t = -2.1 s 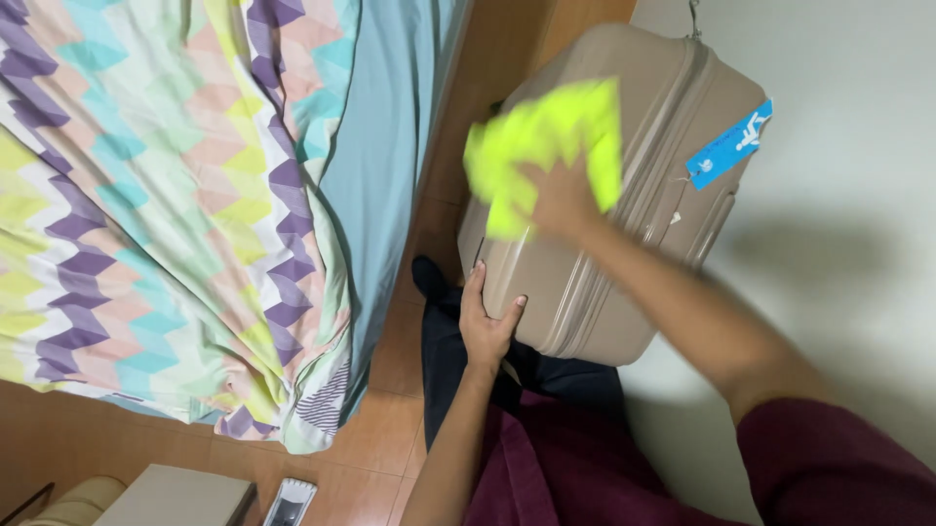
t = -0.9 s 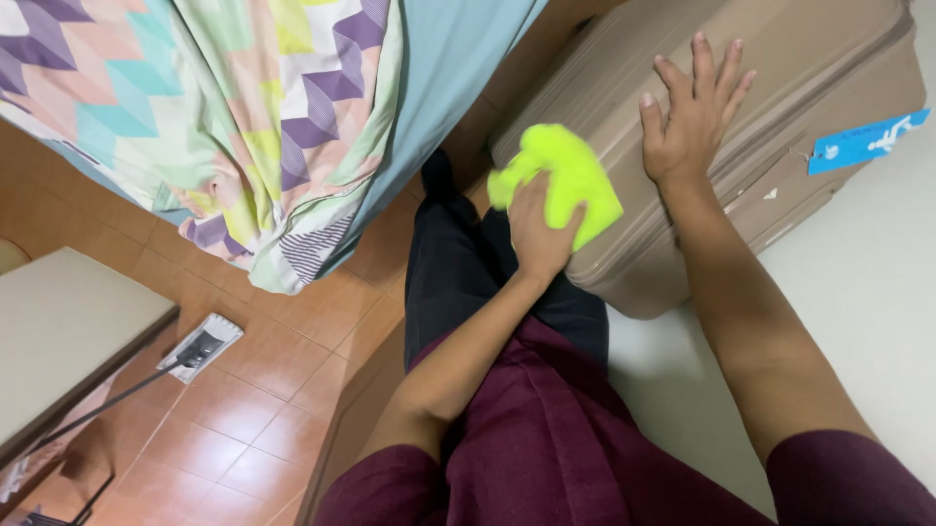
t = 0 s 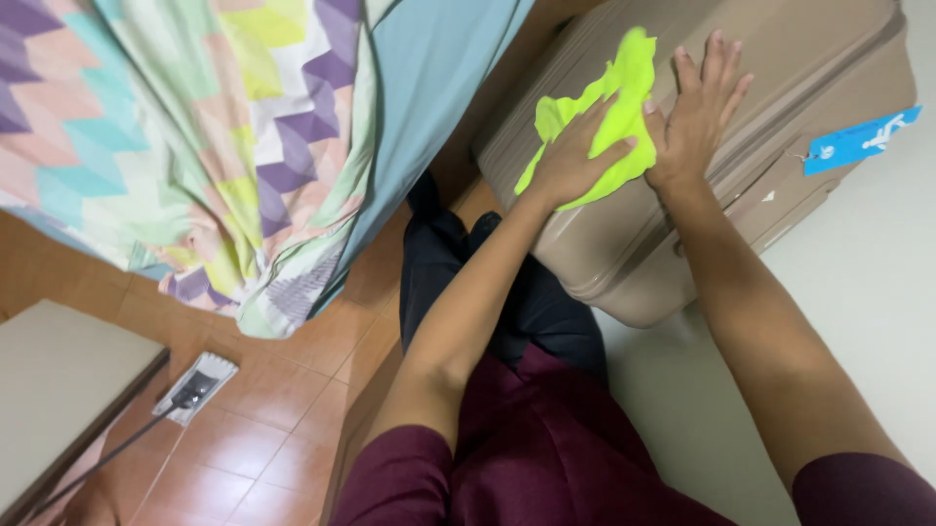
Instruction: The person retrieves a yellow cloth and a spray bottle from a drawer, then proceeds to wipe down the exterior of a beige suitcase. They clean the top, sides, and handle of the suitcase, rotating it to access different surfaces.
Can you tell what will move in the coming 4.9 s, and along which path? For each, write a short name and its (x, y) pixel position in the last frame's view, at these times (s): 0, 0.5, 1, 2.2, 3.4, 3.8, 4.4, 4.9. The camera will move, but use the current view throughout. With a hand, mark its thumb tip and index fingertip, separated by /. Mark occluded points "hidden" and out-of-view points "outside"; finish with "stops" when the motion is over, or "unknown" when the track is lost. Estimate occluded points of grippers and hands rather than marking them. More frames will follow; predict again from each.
neon yellow cloth: (597, 129) (610, 112) (675, 59) outside hidden (657, 185) outside (731, 51)
beige hard-shell suitcase: (702, 146) (696, 152) (725, 151) (745, 137) (752, 154) (761, 150) (756, 128) (717, 104)
left hand: (616, 151)/(596, 110) (634, 158)/(613, 91) (694, 90)/(678, 21) (826, 44)/outside unknown
right hand: (649, 99)/(674, 55) (662, 94)/(699, 38) (753, 127)/(738, 76) (738, 145)/(787, 124) (760, 164)/(795, 129) (762, 177)/(798, 136) (774, 171)/(807, 128) (831, 130)/(852, 83)

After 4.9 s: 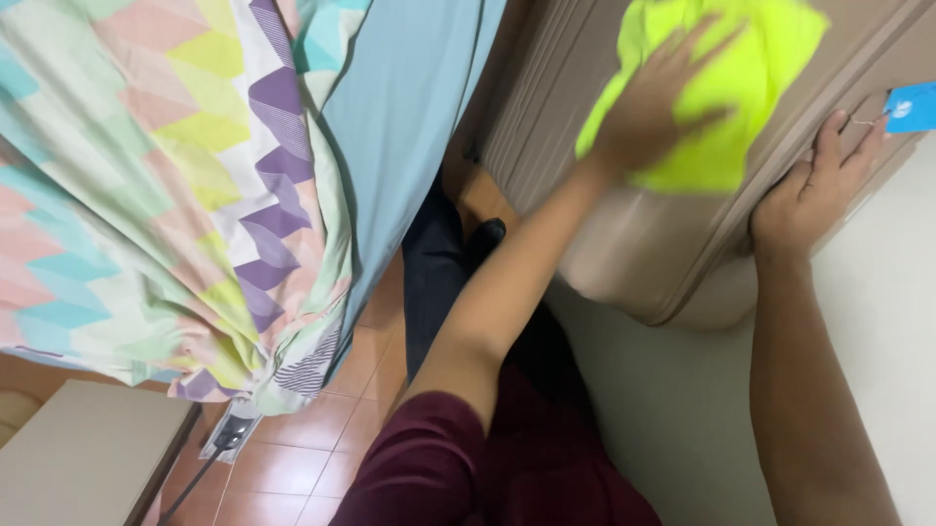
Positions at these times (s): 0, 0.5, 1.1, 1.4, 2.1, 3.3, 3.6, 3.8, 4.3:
neon yellow cloth: (702, 88) (639, 176) (610, 196) (579, 188) (562, 215) (548, 135) (526, 170) (513, 190) (561, 92)
beige hard-shell suitcase: (695, 131) (728, 121) (692, 177) (679, 156) (685, 154) (630, 153) (640, 142) (650, 119) (680, 117)
left hand: (722, 129)/(722, 53) (638, 203)/(632, 147) (597, 212)/(581, 168) (580, 215)/(568, 178) (576, 243)/(547, 220) (576, 164)/(566, 128) unknown
right hand: (821, 154)/(841, 105) (702, 190)/(753, 151) (647, 189)/(702, 150) (655, 193)/(705, 153) (659, 166)/(706, 126) (630, 225)/(672, 182) (600, 257)/(630, 212) (602, 251)/(632, 205) (632, 227)/(671, 184)

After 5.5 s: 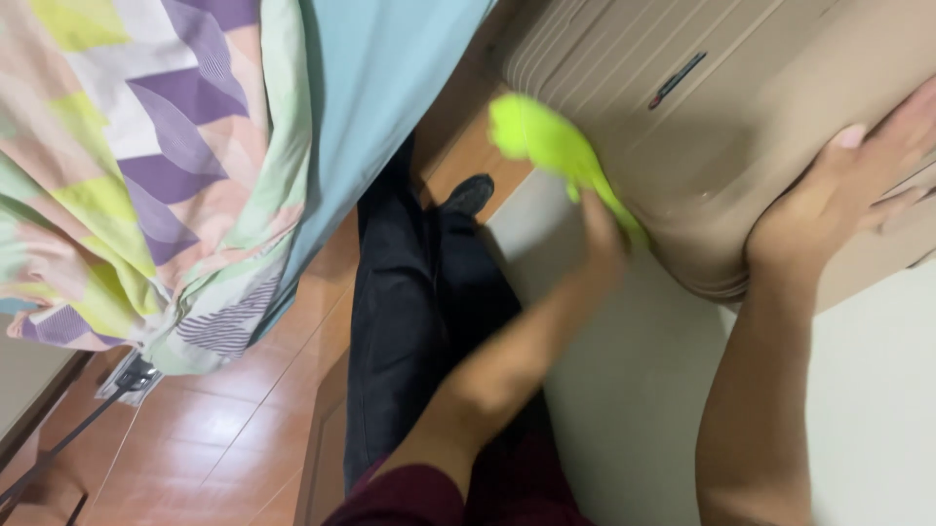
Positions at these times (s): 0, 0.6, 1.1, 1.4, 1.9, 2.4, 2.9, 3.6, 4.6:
neon yellow cloth: (559, 153) (637, 104) outside outside (783, 18) outside outside outside (614, 80)
beige hard-shell suitcase: (746, 117) (888, 88) (874, 189) (825, 209) (881, 137) (845, 136) (861, 161) (876, 159) (816, 132)
left hand: (564, 154)/(588, 141) (643, 169)/(638, 115) outside outside (712, 104)/(748, 30) outside outside outside (623, 154)/(612, 111)
right hand: (855, 136)/(928, 93) (867, 150)/outside (667, 291)/(727, 252) (631, 311)/(685, 276) (700, 266)/(777, 226) (891, 172)/outside outside outside outside

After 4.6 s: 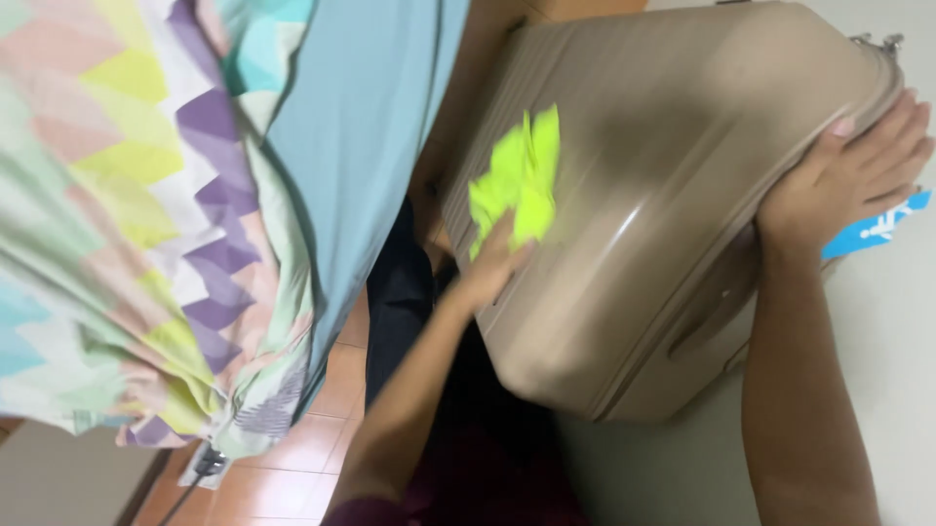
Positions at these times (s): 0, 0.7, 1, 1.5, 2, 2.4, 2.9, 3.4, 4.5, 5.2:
neon yellow cloth: (518, 181) (559, 200) (469, 220) (481, 183) (509, 149) (689, 72) (810, 76) (691, 247) (711, 437) outside
beige hard-shell suitcase: (658, 205) (635, 180) (550, 238) (540, 220) (678, 195) (778, 200) (823, 233) (862, 209) (838, 306) (838, 306)
left hand: (536, 235)/(525, 200) (562, 264)/(559, 222) (502, 237)/(497, 214) (510, 204)/(502, 183) (540, 159)/(529, 133) (624, 153)/(629, 104) (774, 167)/(843, 95) (677, 318)/(721, 275) (695, 414)/(657, 368) (694, 338)/(693, 284)
right hand: (841, 126)/(905, 99) (832, 99)/(835, 71) (569, 299)/(634, 254) (567, 293)/(630, 245) (581, 285)/(650, 238) (602, 268)/(671, 218) (751, 308)/(781, 281) (749, 287)/(804, 255) (784, 470)/(783, 411) (880, 451)/(910, 424)

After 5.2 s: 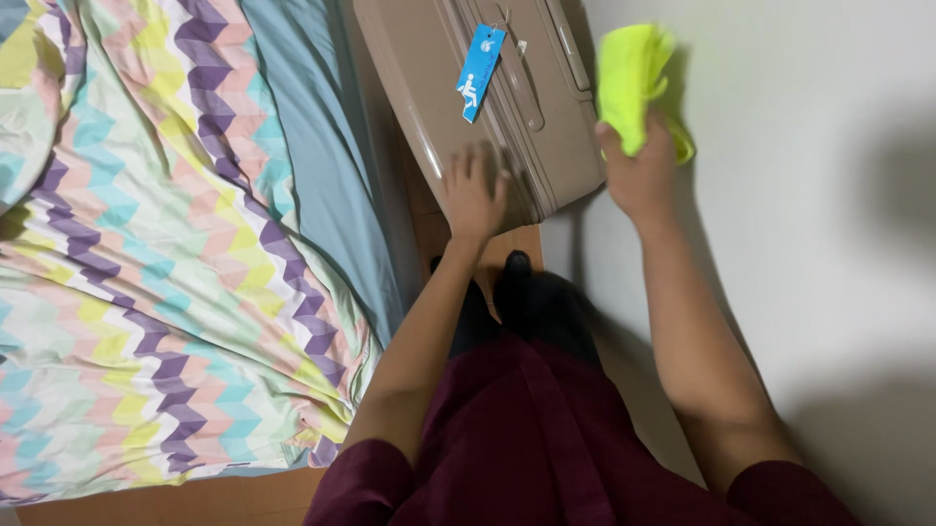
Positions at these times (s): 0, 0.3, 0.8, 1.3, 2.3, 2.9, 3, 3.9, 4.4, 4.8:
neon yellow cloth: (639, 88) (545, 168) (537, 160) (574, 134) (554, 146) (543, 127) (549, 150) (523, 64) (507, 14) (555, 181)
beige hard-shell suitcase: (483, 102) (479, 92) (479, 67) (487, 79) (496, 87) (486, 78) (483, 79) (488, 65) (484, 65) (495, 67)
left hand: (503, 173)/(478, 148) (470, 159)/(421, 140) (471, 152)/(422, 134) (474, 152)/(428, 133) (473, 149)/(431, 129) (469, 153)/(429, 134) (470, 156)/(432, 135) (472, 154)/(436, 136) (470, 156)/(435, 139) (466, 149)/(432, 131)
right hand: (594, 144)/(594, 118) (510, 201)/(529, 166) (520, 172)/(550, 126) (557, 166)/(569, 129) (525, 158)/(549, 125) (522, 143)/(538, 94) (531, 160)/(542, 112) unknown

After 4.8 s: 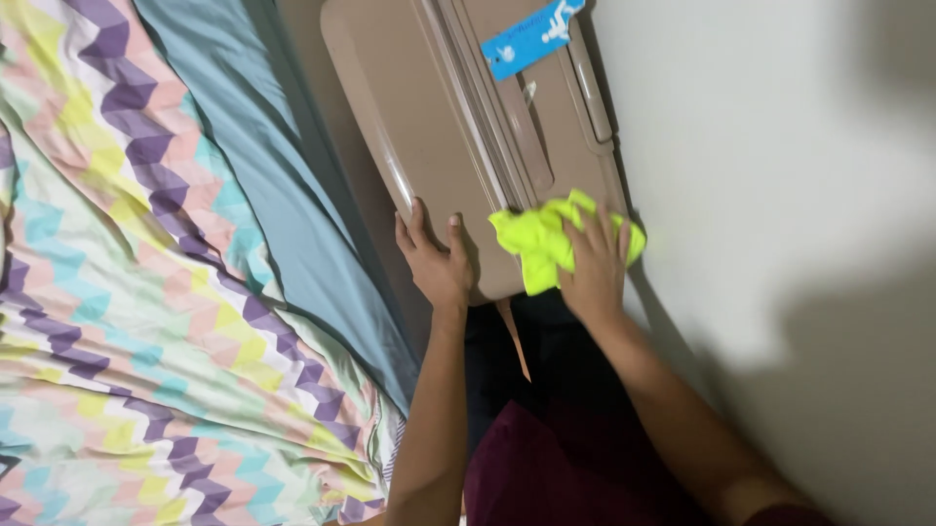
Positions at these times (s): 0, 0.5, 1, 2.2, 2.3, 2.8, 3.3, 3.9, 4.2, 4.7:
neon yellow cloth: (565, 238) (564, 199) (559, 185) (582, 218) (592, 167) (542, 125) (520, 143) (521, 176) (483, 113) (540, 290)
beige hard-shell suitcase: (475, 139) (449, 155) (441, 158) (442, 149) (429, 144) (424, 149) (437, 154) (432, 164) (438, 175) (439, 176)
left hand: (455, 222)/(412, 203) (424, 230)/(382, 210) (421, 224)/(379, 209) (430, 219)/(387, 207) (430, 218)/(385, 206) (430, 220)/(384, 210) (424, 218)/(381, 206) (420, 232)/(379, 217) (429, 257)/(390, 240) (445, 223)/(409, 206)
right hand: (560, 253)/(567, 214) (549, 222)/(587, 184) (531, 223)/(557, 187) (583, 201)/(574, 201) (585, 158)/(586, 169) (526, 136)/(554, 108) (472, 172)/(510, 116) (475, 192)/(499, 142) (447, 139)/(453, 82) (542, 299)/(539, 273)

